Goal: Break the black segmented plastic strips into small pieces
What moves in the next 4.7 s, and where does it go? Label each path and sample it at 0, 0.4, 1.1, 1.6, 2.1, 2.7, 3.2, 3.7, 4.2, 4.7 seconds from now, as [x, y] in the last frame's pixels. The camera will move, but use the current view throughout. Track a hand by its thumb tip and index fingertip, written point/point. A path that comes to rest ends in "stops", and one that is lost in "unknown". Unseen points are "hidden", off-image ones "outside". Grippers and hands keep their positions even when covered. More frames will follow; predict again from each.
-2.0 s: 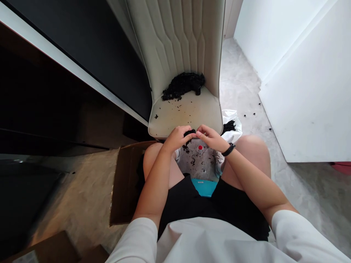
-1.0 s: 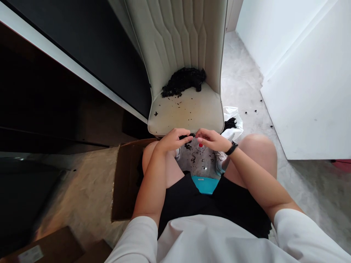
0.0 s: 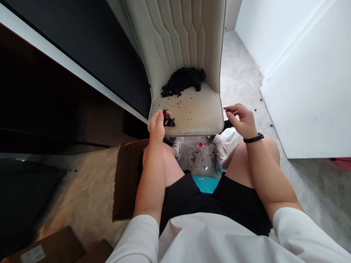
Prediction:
black segmented plastic strip: [167, 119] [174, 120] [193, 133] [193, 133] [199, 141] [201, 131] [203, 139] [201, 134] [205, 140] [208, 132]
small black plastic piece: hidden hidden hidden hidden hidden hidden hidden hidden [175, 114] [193, 123]
left hand: [162, 110]/[169, 115] [177, 117]/[177, 110] [200, 135]/[201, 118] [203, 133]/[194, 138] [196, 130]/[193, 139] [203, 133]/[204, 127] [203, 133]/[202, 130] [201, 125]/[200, 124] [174, 113]/[178, 111] [192, 123]/[192, 122]
right hand: [225, 112]/[224, 109] [237, 108]/[235, 108] [197, 129]/[201, 136] [195, 128]/[203, 136] [201, 125]/[204, 134] [203, 123]/[206, 132] [198, 122]/[198, 132] [201, 120]/[198, 129] [201, 126]/[200, 137] [198, 129]/[198, 132]

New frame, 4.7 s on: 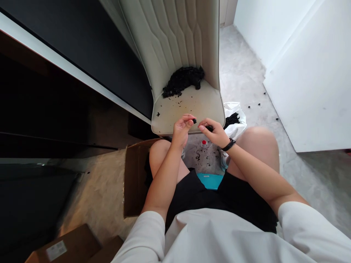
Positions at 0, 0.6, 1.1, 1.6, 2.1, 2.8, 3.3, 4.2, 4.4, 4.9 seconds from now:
black segmented plastic strip: [210, 129] [212, 127] [221, 132] [219, 133] [217, 128] [219, 126] [240, 119] [249, 116] [235, 120] [209, 120]
small black plastic piece: [194, 121] [202, 121] [214, 123] [211, 122] [207, 125] hidden hidden hidden hidden hidden
left hand: [193, 120]/[193, 120] [197, 121]/[201, 115] [208, 123]/[208, 122] [208, 124]/[210, 123] [205, 127]/[204, 129] [190, 118]/[191, 120] [202, 132]/[202, 134] [204, 132]/[204, 135] [211, 133]/[212, 126] [205, 126]/[202, 123]
right hand: [199, 126]/[199, 129] [202, 124]/[203, 124] [216, 121]/[212, 129] [213, 121]/[210, 129] [207, 123]/[209, 131] [210, 123]/[208, 125] [235, 108]/[230, 112] [253, 100]/[242, 106] [239, 104]/[226, 112] [217, 103]/[210, 117]

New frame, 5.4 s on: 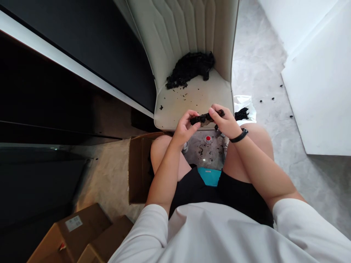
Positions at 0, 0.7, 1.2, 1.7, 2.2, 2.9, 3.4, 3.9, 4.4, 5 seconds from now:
black segmented plastic strip: [205, 118] [204, 121] [210, 119] [206, 122] [205, 126] [203, 127] [204, 127] [208, 129] [206, 127] [207, 125]
left hand: [201, 123]/[198, 117] [202, 122]/[193, 131] [202, 124]/[194, 133] [203, 122]/[206, 121] [210, 128]/[209, 127] [209, 130]/[209, 126] [210, 127]/[209, 128] [207, 121]/[203, 128] [208, 119]/[200, 127] [199, 120]/[198, 128]
right hand: [208, 108]/[216, 119] [207, 111]/[214, 120] [214, 106]/[220, 118] [206, 114]/[215, 122] [204, 116]/[210, 127] [202, 120]/[210, 131] [198, 124]/[211, 131] unknown

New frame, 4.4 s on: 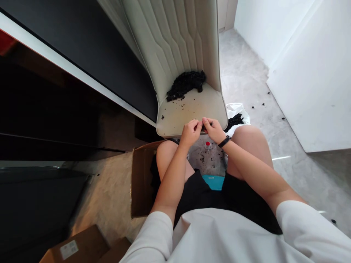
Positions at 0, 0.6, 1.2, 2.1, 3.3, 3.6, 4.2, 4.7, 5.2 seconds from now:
black segmented plastic strip: [203, 128] [203, 125] [215, 121] [246, 112] [208, 130] [206, 131] [206, 130] [205, 127] [205, 127]
small black plastic piece: hidden hidden [197, 123] [233, 109] hidden hidden hidden hidden hidden
left hand: [204, 121]/[197, 130] [195, 121]/[196, 130] [201, 126]/[199, 120] [211, 129]/[206, 117] [211, 131]/[209, 132] [212, 135]/[210, 133] [213, 131]/[210, 134] [209, 125]/[210, 129] [204, 120]/[202, 128]
right hand: [202, 117]/[206, 129] [209, 112]/[209, 125] [202, 117]/[215, 125] [234, 108]/[238, 106] [209, 119]/[208, 127] [204, 126]/[209, 134] [202, 126]/[207, 135] [202, 121]/[204, 132] [204, 115]/[205, 126]

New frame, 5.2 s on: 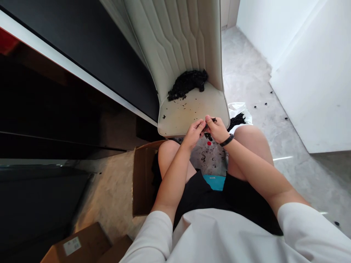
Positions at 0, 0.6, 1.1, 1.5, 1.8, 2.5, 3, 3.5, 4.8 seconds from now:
black segmented plastic strip: [207, 127] [206, 125] [207, 128] [207, 123] [206, 120] [206, 125] [208, 127] [216, 130] [251, 109]
small black plastic piece: hidden hidden hidden hidden hidden hidden hidden [193, 125] [237, 107]
left hand: [206, 120]/[205, 128] [206, 119]/[199, 127] [205, 123]/[201, 132] [197, 123]/[198, 127] [199, 122]/[200, 125] [203, 122]/[205, 119] [210, 127]/[204, 125] [192, 119]/[196, 130] [212, 132]/[211, 120]
right hand: [206, 115]/[207, 126] [206, 116]/[208, 128] [206, 119]/[209, 130] [221, 106]/[216, 123] [213, 111]/[213, 122] [207, 118]/[203, 125] [205, 119]/[207, 130] [211, 117]/[213, 128] [241, 101]/[245, 114]

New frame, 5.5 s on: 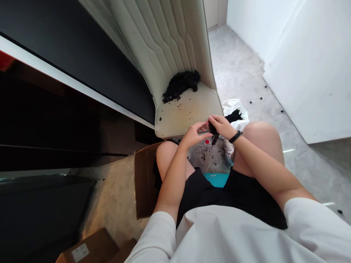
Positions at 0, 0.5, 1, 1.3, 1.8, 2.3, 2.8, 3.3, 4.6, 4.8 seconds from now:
black segmented plastic strip: [213, 129] [202, 122] [202, 128] [205, 124] [204, 128] [207, 132] [202, 129] [204, 129] [201, 128] [205, 133]
left hand: [212, 135]/[209, 126] [205, 127]/[204, 128] [207, 131]/[203, 134] [208, 131]/[204, 132] [200, 126]/[202, 131] [203, 126]/[204, 130] [204, 127]/[196, 135] [203, 130]/[196, 136] [202, 124]/[196, 132] [199, 124]/[197, 133]
right hand: [207, 116]/[207, 125] [201, 112]/[201, 120] [197, 124]/[206, 131] [197, 125]/[206, 128] [196, 123]/[202, 132] [196, 123]/[206, 129] [197, 125]/[205, 132] stops

